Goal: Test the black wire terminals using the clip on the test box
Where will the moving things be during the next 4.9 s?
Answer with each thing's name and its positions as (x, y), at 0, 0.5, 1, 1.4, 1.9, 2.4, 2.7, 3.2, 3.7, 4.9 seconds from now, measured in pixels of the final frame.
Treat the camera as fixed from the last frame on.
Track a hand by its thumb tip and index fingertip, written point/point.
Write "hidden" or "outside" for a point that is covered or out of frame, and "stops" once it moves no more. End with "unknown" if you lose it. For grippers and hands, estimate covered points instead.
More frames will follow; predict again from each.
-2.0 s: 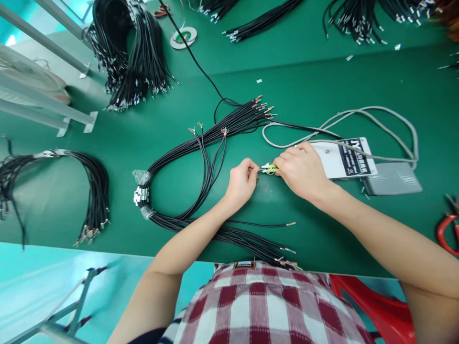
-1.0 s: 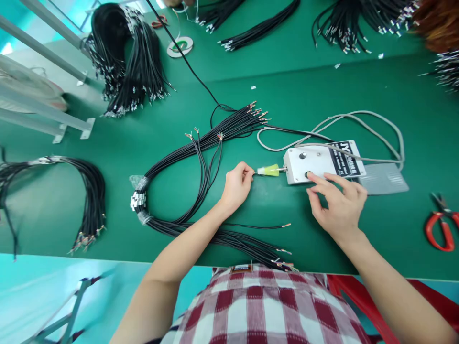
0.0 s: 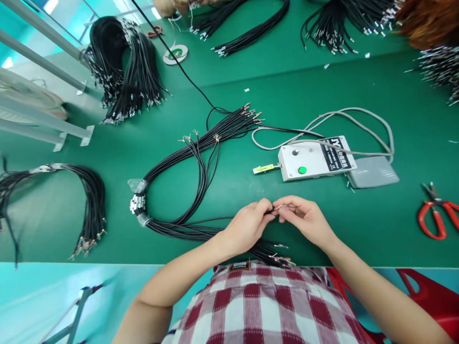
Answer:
black wire: (215, 219) (214, 220) (214, 220) (215, 220) (215, 220) (215, 220) (215, 220) (215, 221) (208, 224) (202, 214)
left hand: (274, 217)/(273, 217) (269, 205)/(267, 212) (268, 206)/(267, 211) (269, 207)/(268, 213) (269, 207)/(268, 213) (270, 208)/(270, 204) (272, 201)/(270, 202) (267, 198)/(266, 203) (260, 191)/(260, 198) (250, 171)/(246, 174)
right hand: (279, 209)/(275, 205) (273, 201)/(271, 200) (278, 196)/(273, 198) (270, 207)/(271, 202) (274, 204)/(272, 204) (269, 203)/(269, 207) (270, 203)/(272, 210) (281, 199)/(277, 199) (274, 192)/(275, 195) (269, 164)/(267, 171)

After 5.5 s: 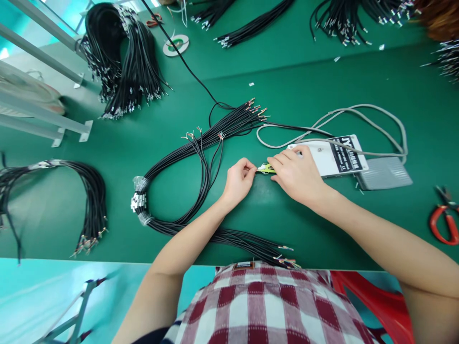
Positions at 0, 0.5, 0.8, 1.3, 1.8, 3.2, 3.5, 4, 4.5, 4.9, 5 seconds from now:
black wire: (207, 212) (207, 214) (222, 217) hidden hidden hidden hidden hidden hidden hidden hidden
black wire: hidden hidden hidden (203, 230) (215, 225) (216, 227) (216, 229) (216, 230) (211, 229) (202, 221) (201, 219)
left hand: (257, 169)/(254, 172) (254, 169)/(252, 172) (238, 163)/(234, 166) (253, 225)/(253, 222) (277, 214)/(277, 212) (272, 197)/(271, 200) (277, 200)/(273, 193) (271, 195)/(269, 199) (268, 195)/(269, 200) (257, 172)/(252, 176) (257, 167)/(250, 172)
right hand: (277, 169)/(272, 165) (314, 186)/(312, 183) (312, 189)/(313, 186) (292, 210)/(288, 207) (290, 203)/(284, 203) (279, 193)/(276, 196) (273, 196)/(274, 202) (274, 197)/(277, 203) (273, 193)/(275, 196) (276, 168)/(276, 165) (277, 164)/(277, 168)

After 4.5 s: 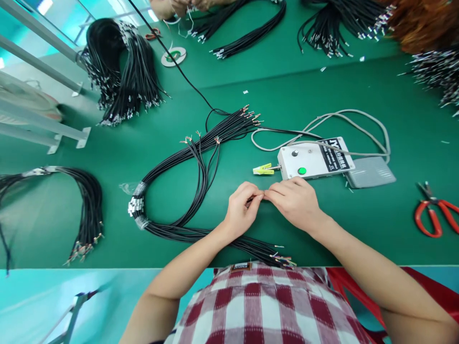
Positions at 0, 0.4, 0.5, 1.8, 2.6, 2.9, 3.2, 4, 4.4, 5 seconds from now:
black wire: (208, 229) (199, 221) (198, 219) (203, 222) (179, 218) hidden hidden hidden hidden hidden
black wire: hidden hidden hidden (233, 228) (233, 228) (207, 222) (204, 224) (207, 221) (208, 219) (200, 216)
left hand: (262, 195)/(264, 200) (252, 173)/(247, 177) (251, 169)/(245, 173) (254, 171)/(251, 175) (165, 145)/(166, 154) (267, 222)/(264, 217) (261, 206)/(262, 211) (261, 198)/(259, 201) (259, 200)/(264, 204) (252, 179)/(253, 185)
right hand: (267, 193)/(269, 196) (269, 169)/(270, 167) (270, 165)/(271, 169) (314, 184)/(308, 181) (282, 232)/(269, 222) (271, 219)/(270, 215) (276, 203)/(272, 200) (261, 202)/(263, 207) (272, 200)/(271, 203) (273, 172)/(270, 172)

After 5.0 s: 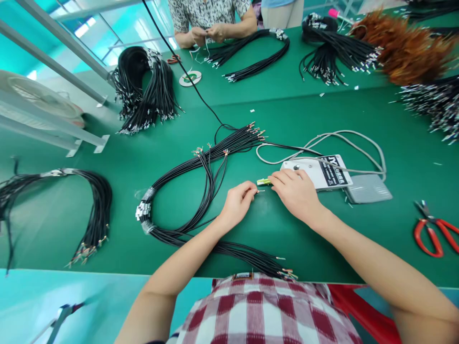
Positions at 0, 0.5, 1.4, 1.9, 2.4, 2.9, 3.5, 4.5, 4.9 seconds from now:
black wire: (205, 224) (201, 223) (205, 218) (202, 205) hidden hidden hidden hidden hidden
black wire: hidden hidden hidden hidden (211, 246) (211, 231) stops
left hand: (256, 190)/(257, 196) (255, 181)/(254, 186) (253, 182)/(254, 187) (206, 160)/(206, 160) (267, 248)/(267, 243) (270, 225)/(270, 223) (269, 213)/(264, 215) (269, 201)/(263, 203) (265, 202)/(262, 205)
right hand: (276, 185)/(273, 184) (275, 179)/(275, 184) (306, 202)/(302, 201) (296, 218)/(290, 217) (289, 221)/(284, 217) (287, 219)/(282, 212) (277, 206)/(273, 208) (269, 206)/(270, 211) (267, 205)/(267, 206)

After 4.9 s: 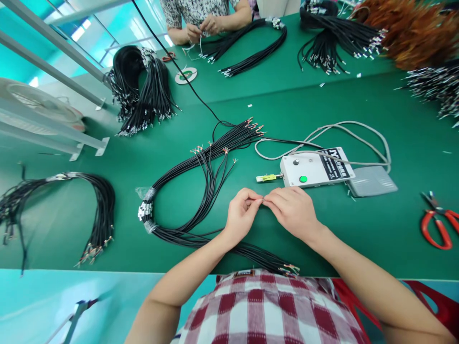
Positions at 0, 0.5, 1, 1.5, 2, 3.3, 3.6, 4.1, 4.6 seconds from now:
black wire: (210, 231) (199, 234) (199, 229) (200, 228) (199, 228) hidden hidden hidden hidden
bunch of black wires: (210, 188) (210, 188) (210, 188) (210, 188) (210, 188) (209, 182) (186, 174) (203, 186) (203, 186)
black wire: hidden hidden hidden hidden hidden hidden hidden (200, 233) (211, 224)
left hand: (263, 198)/(261, 201) (257, 186)/(253, 189) (257, 180)/(252, 182) (258, 179)/(255, 182) (256, 180)/(254, 183) (211, 188)/(208, 173) (193, 175)/(185, 166) (242, 253)/(243, 253) (268, 224)/(269, 223)
right hand: (266, 201)/(266, 202) (274, 178)/(270, 179) (275, 175)/(274, 180) (274, 178)/(272, 178) (304, 194)/(305, 195) (290, 211)/(287, 208) (290, 210)/(286, 206) (290, 210)/(285, 206) (286, 212)/(282, 209)

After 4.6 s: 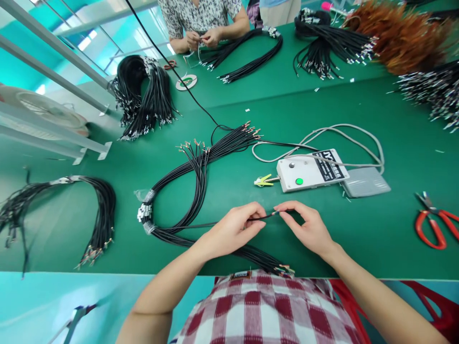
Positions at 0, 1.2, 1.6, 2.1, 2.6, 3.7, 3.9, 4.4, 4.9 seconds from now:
black wire: (208, 225) (206, 231) (206, 231) (209, 234) (208, 236) (205, 239) (205, 239) (196, 234) (198, 232)
left hand: (262, 224)/(263, 223) (273, 207)/(265, 208) (273, 206)/(264, 208) (268, 199)/(264, 203) (267, 200)/(262, 204) (261, 201)/(262, 204) (258, 200)/(261, 202) (249, 182)/(249, 185) (251, 182)/(253, 185)
right hand: (281, 213)/(277, 210) (273, 204)/(274, 206) (272, 201)/(270, 204) (268, 205)/(269, 211) (271, 203)/(270, 208) (266, 205)/(267, 204) (264, 199)/(268, 201) (269, 177)/(268, 183) (268, 178)/(268, 181)

